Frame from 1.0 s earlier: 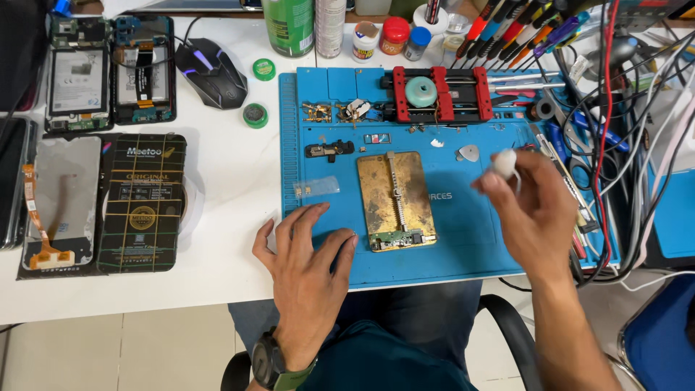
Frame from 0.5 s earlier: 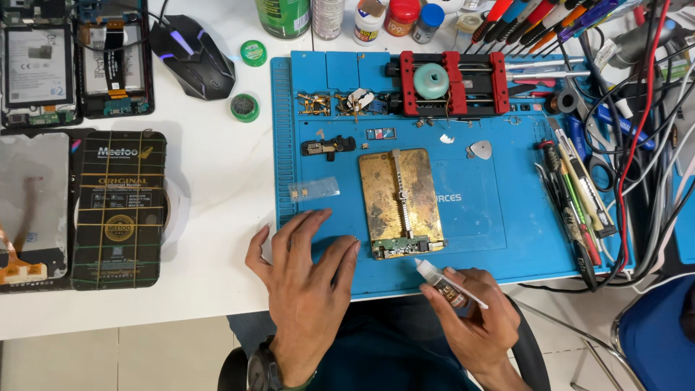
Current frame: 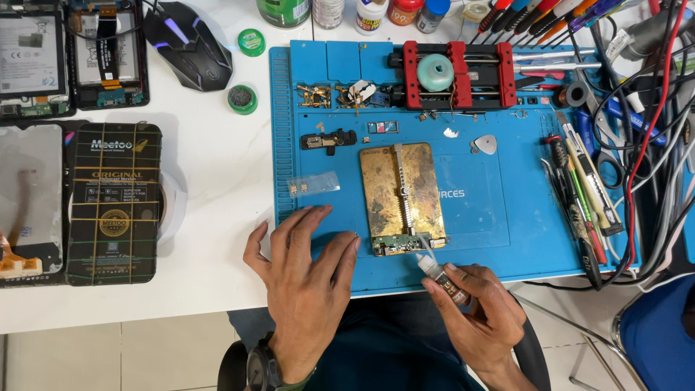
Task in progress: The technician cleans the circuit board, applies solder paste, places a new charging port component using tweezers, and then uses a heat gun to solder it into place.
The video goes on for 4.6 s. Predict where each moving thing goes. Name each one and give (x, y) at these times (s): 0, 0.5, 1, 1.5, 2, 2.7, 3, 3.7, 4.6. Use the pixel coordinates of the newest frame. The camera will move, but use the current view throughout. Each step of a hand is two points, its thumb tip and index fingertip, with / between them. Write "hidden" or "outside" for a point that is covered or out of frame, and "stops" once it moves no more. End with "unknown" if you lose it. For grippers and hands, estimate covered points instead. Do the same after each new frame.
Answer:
small dropper bottle with white nozzle: (444, 282) (446, 283) (448, 283) (448, 280) (442, 278) (447, 281) (510, 231) (483, 173) (399, 286)
left hand: (359, 249)/(357, 243) (359, 248)/(357, 243) (358, 248)/(356, 243) (357, 247)/(356, 243) (357, 248)/(355, 242) (358, 247)/(356, 242) (357, 248)/(356, 243) (353, 248)/(356, 251) (344, 250)/(351, 252)
right hand: (426, 294)/(452, 277) (428, 296)/(453, 279) (428, 293)/(454, 277) (430, 290)/(454, 274) (424, 291)/(447, 271) (434, 294)/(453, 275) (507, 250)/(501, 213) (469, 190)/(494, 148) (394, 303)/(407, 278)

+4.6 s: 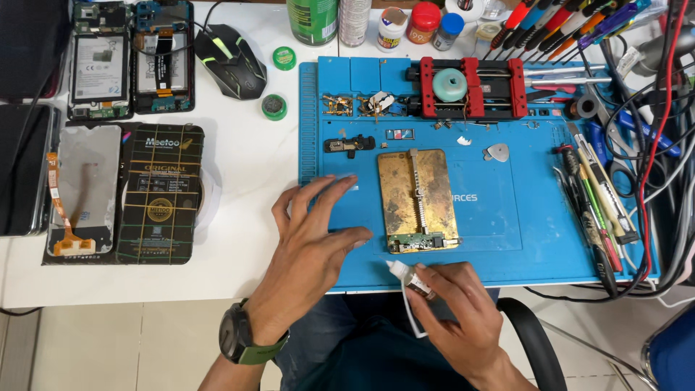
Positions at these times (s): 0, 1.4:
small dropper bottle with white nozzle: (414, 282) (400, 274)
left hand: (363, 245)/(369, 246) (349, 246)/(365, 248)
right hand: (409, 299)/(422, 274) (393, 292)/(403, 270)

